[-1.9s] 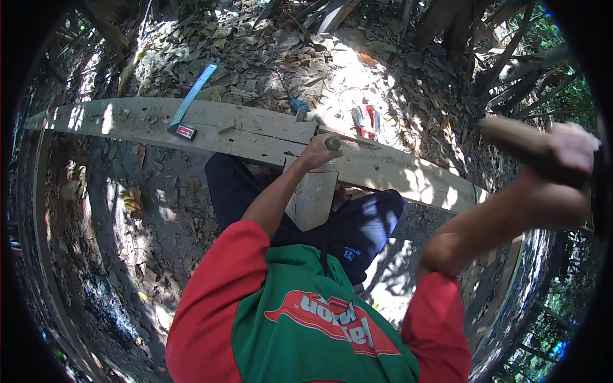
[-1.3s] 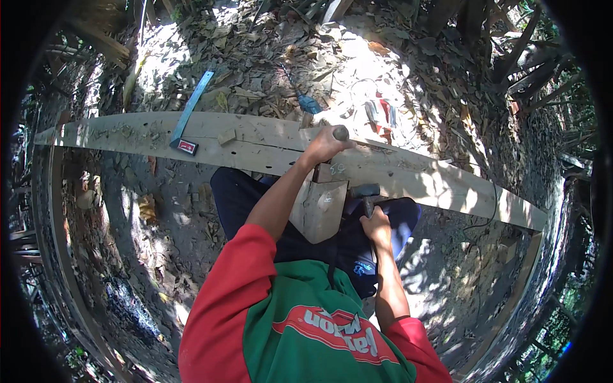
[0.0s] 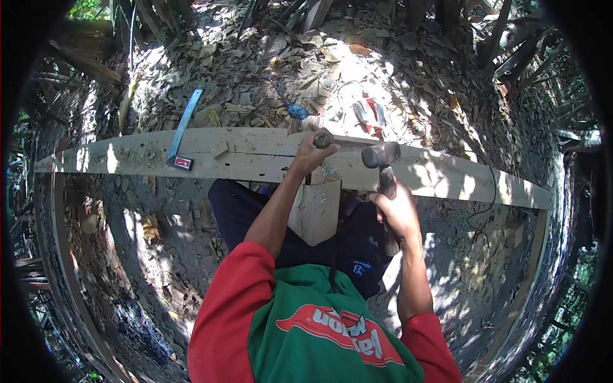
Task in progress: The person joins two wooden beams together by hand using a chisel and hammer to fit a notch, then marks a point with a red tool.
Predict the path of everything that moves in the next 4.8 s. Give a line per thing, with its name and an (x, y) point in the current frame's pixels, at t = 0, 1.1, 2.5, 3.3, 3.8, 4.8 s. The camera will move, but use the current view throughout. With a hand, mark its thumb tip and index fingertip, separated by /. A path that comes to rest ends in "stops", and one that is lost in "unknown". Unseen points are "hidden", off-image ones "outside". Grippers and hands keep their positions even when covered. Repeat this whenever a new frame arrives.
hammer with wooden handle: (386, 175) hidden hidden (361, 205) (356, 211) (371, 186)
chisel: (322, 142) (330, 144) (334, 144) (243, 155) (246, 160) (307, 141)
left hand: (339, 149)/(332, 147) (343, 153)/(337, 149) (344, 153)/(340, 149) (254, 148)/(244, 148) (256, 154)/(248, 153) (323, 146)/(316, 144)
right hand: (374, 196)/(379, 192) (591, 145)/(576, 119) unknown

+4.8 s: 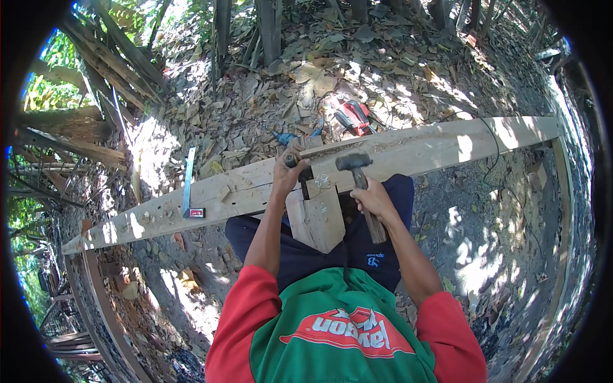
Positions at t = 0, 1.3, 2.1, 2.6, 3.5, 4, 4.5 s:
hammer with wooden handle: (360, 181) (321, 165) (507, 102) (345, 163) (369, 186) (362, 202) (363, 198)
chisel: (291, 162) (293, 154) (313, 155) (312, 156) (313, 154) (312, 167) (314, 146)
left hand: (307, 161)/(300, 162) (302, 154)/(300, 147) (331, 161)/(322, 159) (329, 164)/(320, 162) (329, 163)/(320, 162) (324, 169)/(317, 167) (331, 152)/(324, 152)
right hand: (352, 192)/(355, 190) (323, 182)/(326, 174) (473, 110)/(481, 102) (343, 173)/(347, 167) (363, 200)/(367, 199) (358, 212)/(367, 209) (360, 209)/(368, 206)

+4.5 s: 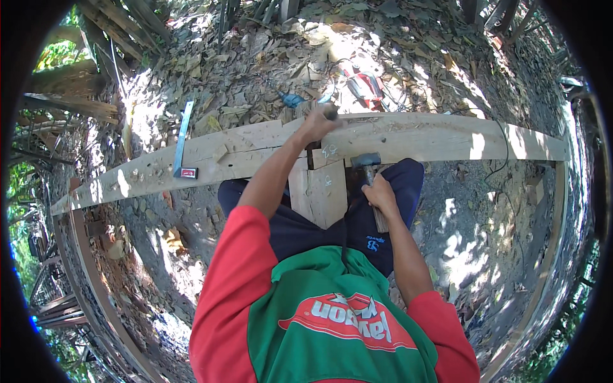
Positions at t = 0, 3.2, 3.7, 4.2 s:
hammer with wooden handle: (370, 177) (319, 185) stops
chisel: (329, 115) (239, 206) (241, 205) (245, 204)
left hand: (346, 124)/(337, 123) (249, 203)/(246, 211) (250, 203)/(247, 211) (256, 203)/(244, 204)

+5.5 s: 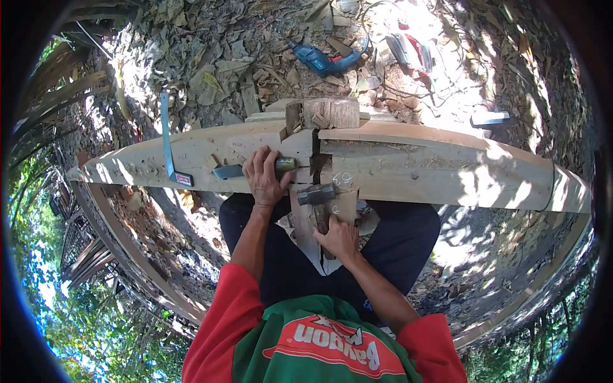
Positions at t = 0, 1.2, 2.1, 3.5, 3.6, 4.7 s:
hammer with wooden handle: (320, 214) (342, 229) (358, 215) (226, 310) (227, 314) (202, 302)
chisel: (254, 169) (258, 165) (229, 290) (220, 297) (221, 301) (198, 293)
try square with blue blade and red label: (167, 139) (167, 139) (167, 139) (171, 136) (170, 137) (253, 189)
left hand: (289, 170)/(275, 151) (297, 167)/(285, 148) (230, 286)/(233, 291) (225, 296)/(228, 301) (226, 303)/(229, 307) (203, 295)/(204, 294)
right hand: (316, 228)/(332, 222) (330, 221)/(337, 225) (351, 200)/(360, 201) (200, 177)/(199, 162) (200, 178)/(199, 163) (275, 203)/(279, 204)

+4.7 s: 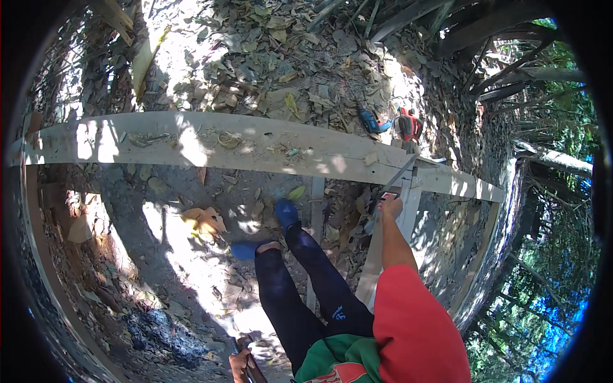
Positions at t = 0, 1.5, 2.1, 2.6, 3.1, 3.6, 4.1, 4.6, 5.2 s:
hammer with wooden handle: (249, 360) (274, 350) (226, 328) (165, 312) (178, 325) (114, 311) (121, 311) (69, 254) (56, 163)
chisel: (237, 350) (259, 345) (211, 321) (153, 304) (168, 320) (109, 307) (118, 308) (66, 252) (50, 158)
try square with blue blade and red label: (397, 177) (224, 148) (124, 169) (81, 155) (70, 127) (41, 142) (35, 154) (39, 154) (54, 136)
left hand: (247, 349)/(248, 349) (269, 341)/(272, 345) (219, 318)/(225, 324) (157, 296)/(164, 304) (172, 313)/(178, 321) (109, 301)/(115, 306) (117, 302)/(123, 310) (65, 246)/(72, 251) (54, 151)/(57, 158)
right hand: (391, 193)/(387, 197) (229, 152)/(240, 148) (146, 178)/(151, 168) (103, 169)/(108, 166) (86, 152)/(90, 147) (51, 151)/(55, 147) (43, 153)/(46, 151) (62, 164)/(68, 167) (82, 154)/(92, 150)

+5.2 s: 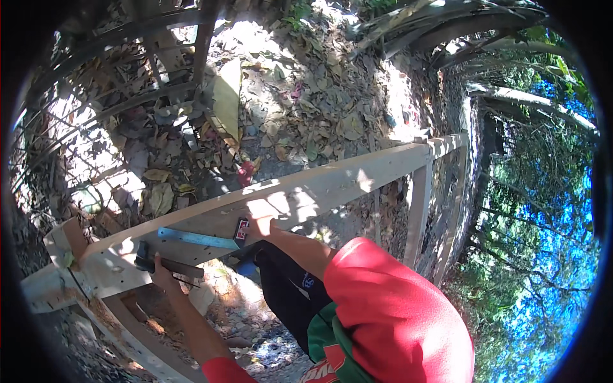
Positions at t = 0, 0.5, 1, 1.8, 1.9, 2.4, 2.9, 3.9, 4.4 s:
try square with blue blade and red label: (201, 239) (198, 241) (217, 246) (217, 246) (217, 246) (217, 246) hidden hidden hidden
left hand: (157, 254)/(158, 258) (157, 253)/(155, 263) (159, 251)/(152, 256) (257, 223)/(261, 211) (260, 221)/(263, 208) (359, 256)/(354, 246) (389, 203)/(385, 199) (412, 200)/(409, 195) (410, 190)/(401, 189)
right hand: (241, 233)/(249, 222) (239, 231)/(247, 225) (268, 249)/(275, 246) (341, 282)/(342, 280) (340, 284)/(338, 282) (498, 307)/(504, 294) (504, 325)/(509, 319) (408, 265)/(401, 266) (442, 224)/(437, 224)

